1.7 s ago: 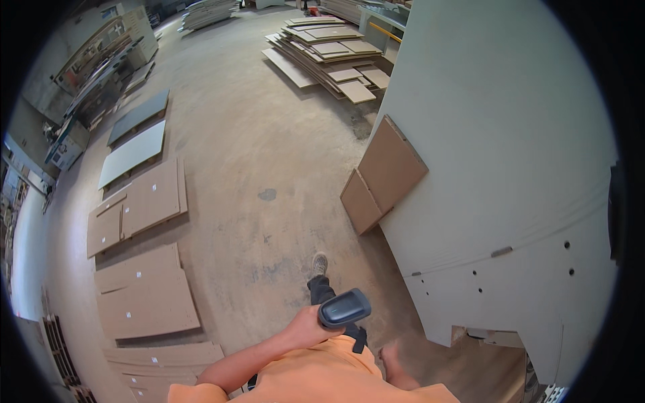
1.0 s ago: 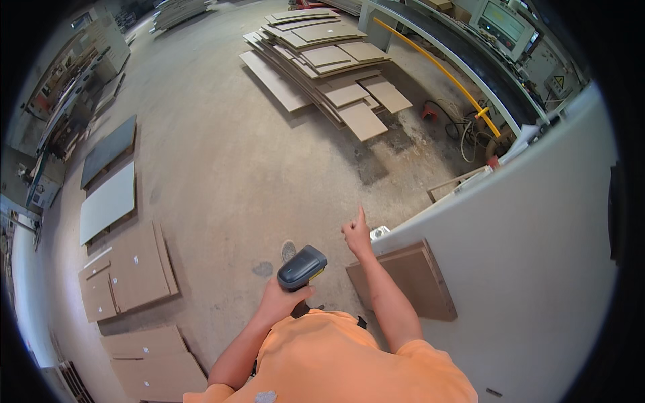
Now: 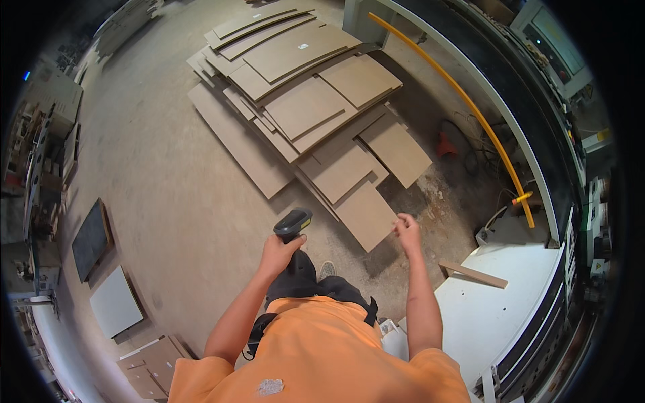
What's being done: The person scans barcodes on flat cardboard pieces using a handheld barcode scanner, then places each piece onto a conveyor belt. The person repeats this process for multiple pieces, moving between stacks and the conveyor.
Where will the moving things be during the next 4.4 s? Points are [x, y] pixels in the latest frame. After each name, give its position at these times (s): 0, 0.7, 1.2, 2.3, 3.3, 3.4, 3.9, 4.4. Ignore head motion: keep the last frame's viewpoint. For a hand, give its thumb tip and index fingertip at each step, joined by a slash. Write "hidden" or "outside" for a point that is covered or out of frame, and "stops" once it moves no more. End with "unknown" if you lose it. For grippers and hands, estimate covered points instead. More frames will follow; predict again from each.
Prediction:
black handheld barcode scanner: [292, 226] [253, 70] [253, 57] [386, 179] [516, 178] [522, 183] [525, 114] [525, 109]
wide brown board with label: [299, 50] [299, 50] [292, 52] [441, 143] [525, 143] stops
left hand: [303, 239]/[298, 242] [257, 74]/[250, 78] [253, 62]/[247, 63] [388, 192]/[389, 186] [519, 187]/[514, 192] [524, 191]/[518, 194] [525, 120]/[521, 119] [526, 113]/[521, 113]
right hand: [396, 224]/[396, 219] [323, 181]/[328, 182] [290, 87]/[301, 94] [460, 221]/[455, 238] [518, 204]/[514, 207] [519, 197]/[515, 200] [536, 194]/[533, 197] [537, 196]/[535, 198]

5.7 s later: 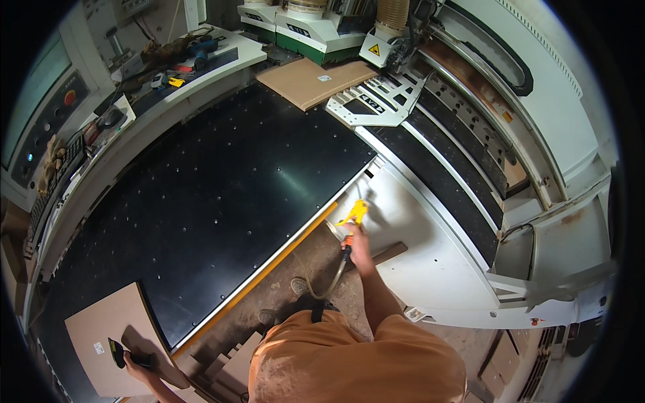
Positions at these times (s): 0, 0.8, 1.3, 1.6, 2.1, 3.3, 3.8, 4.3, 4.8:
black handheld barcode scanner: [119, 354] [131, 359] [155, 375] [146, 380] [134, 388] [157, 269] [155, 317] [135, 349] [140, 348]
wide brown board with label: [116, 341] [114, 344] [113, 340] [101, 341] [98, 340] [110, 281] [180, 201] [225, 134] [255, 108]
grooved brown board with label: [314, 81] [314, 81] [314, 81] [314, 81] [314, 81] [314, 81] [134, 320] [111, 305] [118, 291]
yellow air blow gun: [356, 213] [292, 169] [317, 116] [364, 151] [305, 244] stops
left hand: [124, 352]/[134, 352] [136, 359]/[144, 359] [165, 377]/[167, 372] [147, 374]/[148, 368] [135, 384]/[135, 378] [170, 269]/[178, 269] [168, 316]/[166, 312] [142, 351]/[151, 351] [147, 348]/[158, 349]
right hand: [349, 224]/[350, 219] [291, 174]/[304, 178] [316, 123]/[328, 132] [361, 154]/[362, 162] [343, 206]/[343, 205] [152, 244]/[158, 243] [261, 167]/[257, 166] [229, 161]/[228, 142] [267, 113]/[268, 108]

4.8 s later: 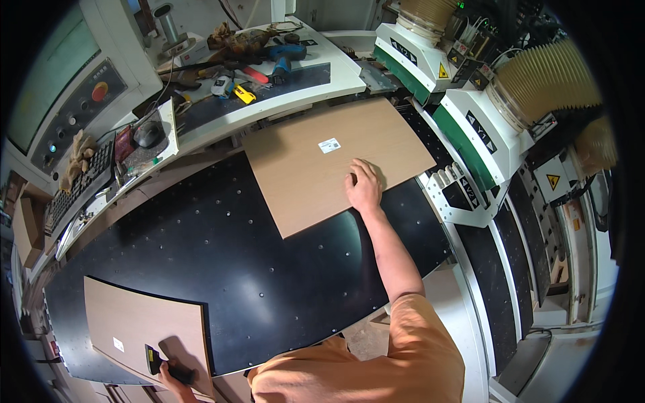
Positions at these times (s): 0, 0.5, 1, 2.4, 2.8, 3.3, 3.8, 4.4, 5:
black handheld barcode scanner: [154, 360] [163, 363] [233, 392] outside outside outside outside hidden hidden
grooved brown board with label: [146, 332] [150, 343] [171, 335] [225, 390] outside outside outside hidden hidden
left hand: [161, 362]/[171, 364] [177, 371]/[183, 370] [252, 398]/[246, 384] outside outside outside outside unknown
right hand: [350, 173]/[353, 165] [363, 167]/[363, 161] [321, 176]/[327, 168] [270, 365]/[271, 350] outside outside outside outside unknown

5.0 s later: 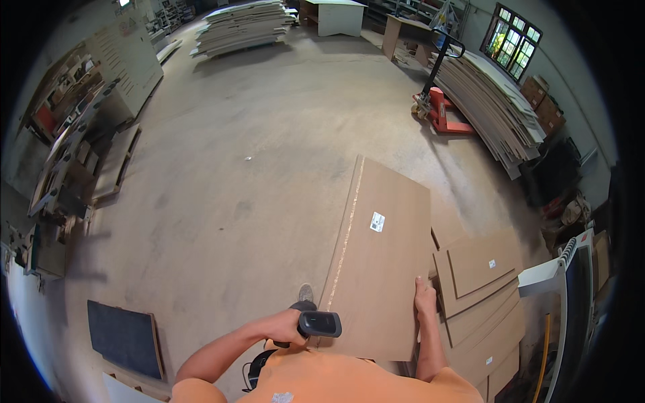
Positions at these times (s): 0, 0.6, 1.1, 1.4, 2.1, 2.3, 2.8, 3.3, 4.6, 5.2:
black handheld barcode scanner: [319, 324] [304, 119] [326, 69] [335, 52] [358, 34] [362, 27] [378, 24] [384, 24] [381, 21] [379, 27]
grooved brown board with label: [375, 257] [357, 113] [358, 71] [363, 54] [375, 37] [379, 31] [393, 27] [400, 27] [404, 25] [405, 23]
left hand: [303, 342]/[308, 332] [302, 126]/[307, 126] [322, 70]/[324, 71] [329, 51]/[331, 53] [352, 34]/[353, 35] [358, 26]/[359, 27] [374, 23]/[375, 25] [382, 24]/[385, 26] [383, 22]/[384, 23] [382, 28]/[382, 29]
right hand: [419, 276]/[417, 285] [398, 147]/[395, 161] [390, 97]/[391, 109] [389, 80]/[389, 89] [395, 54]/[395, 60] [396, 49]/[396, 55] [407, 41]/[407, 45] [413, 36]/[413, 40] [414, 34]/[417, 38] [411, 46]/[411, 47]

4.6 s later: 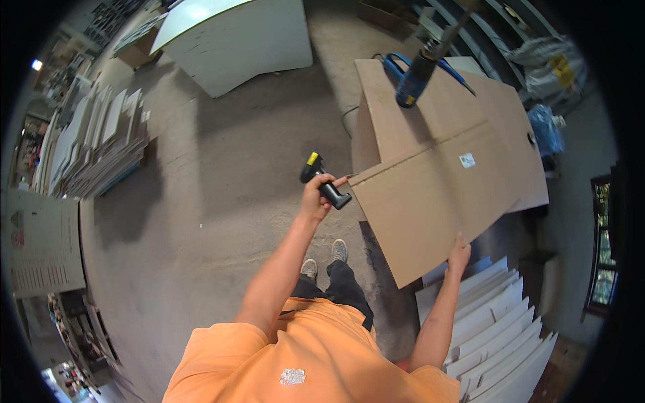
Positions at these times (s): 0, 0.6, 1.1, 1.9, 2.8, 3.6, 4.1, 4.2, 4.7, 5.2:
black handheld barcode scanner: [313, 169] [309, 186] [296, 365] outside outside outside outside outside stops
grooved brown board with label: [435, 196] [443, 186] [443, 186] hidden hidden hidden hidden hidden hidden hidden
left hand: [325, 175]/[331, 178] [320, 197]/[321, 201] [286, 371]/[286, 366] outside outside outside outside outside stops
right hand: [459, 232]/[460, 238] [377, 339]/[375, 342] outside outside outside outside outside outside outside outside

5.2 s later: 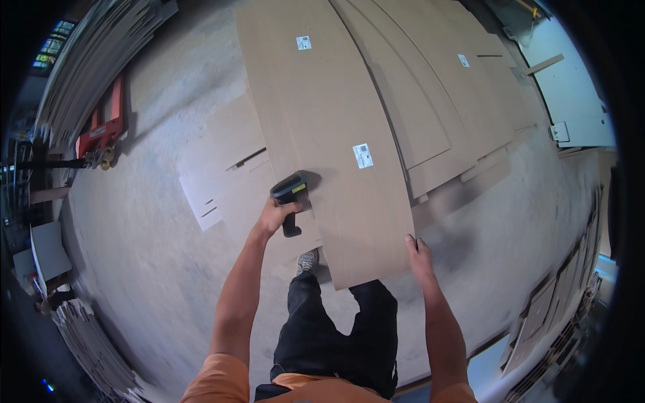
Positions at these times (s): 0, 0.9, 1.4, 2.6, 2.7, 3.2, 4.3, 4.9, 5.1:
black handheld barcode scanner: [289, 188] [436, 211] [483, 205] [406, 142] [476, 159] [565, 206] hidden hidden hidden
long brown board with label: [358, 181] [461, 152] [500, 158] [516, 99] stops
narrow brown strip with label: [297, 55] [297, 55] [297, 55] [348, 101] [395, 122] [514, 147] [570, 99] [546, 47] [532, 25]
left hand: [301, 205]/[298, 202] [453, 221]/[448, 218] [496, 215]/[488, 209] [428, 152]/[409, 143] [494, 169]/[479, 161] [569, 218]/[565, 211] unknown
right hand: [409, 237]/[411, 245] [477, 161]/[473, 164] [516, 181]/[512, 181] [486, 138]/[486, 120] [455, 125]/[448, 101] [556, 169]/[552, 140] unknown

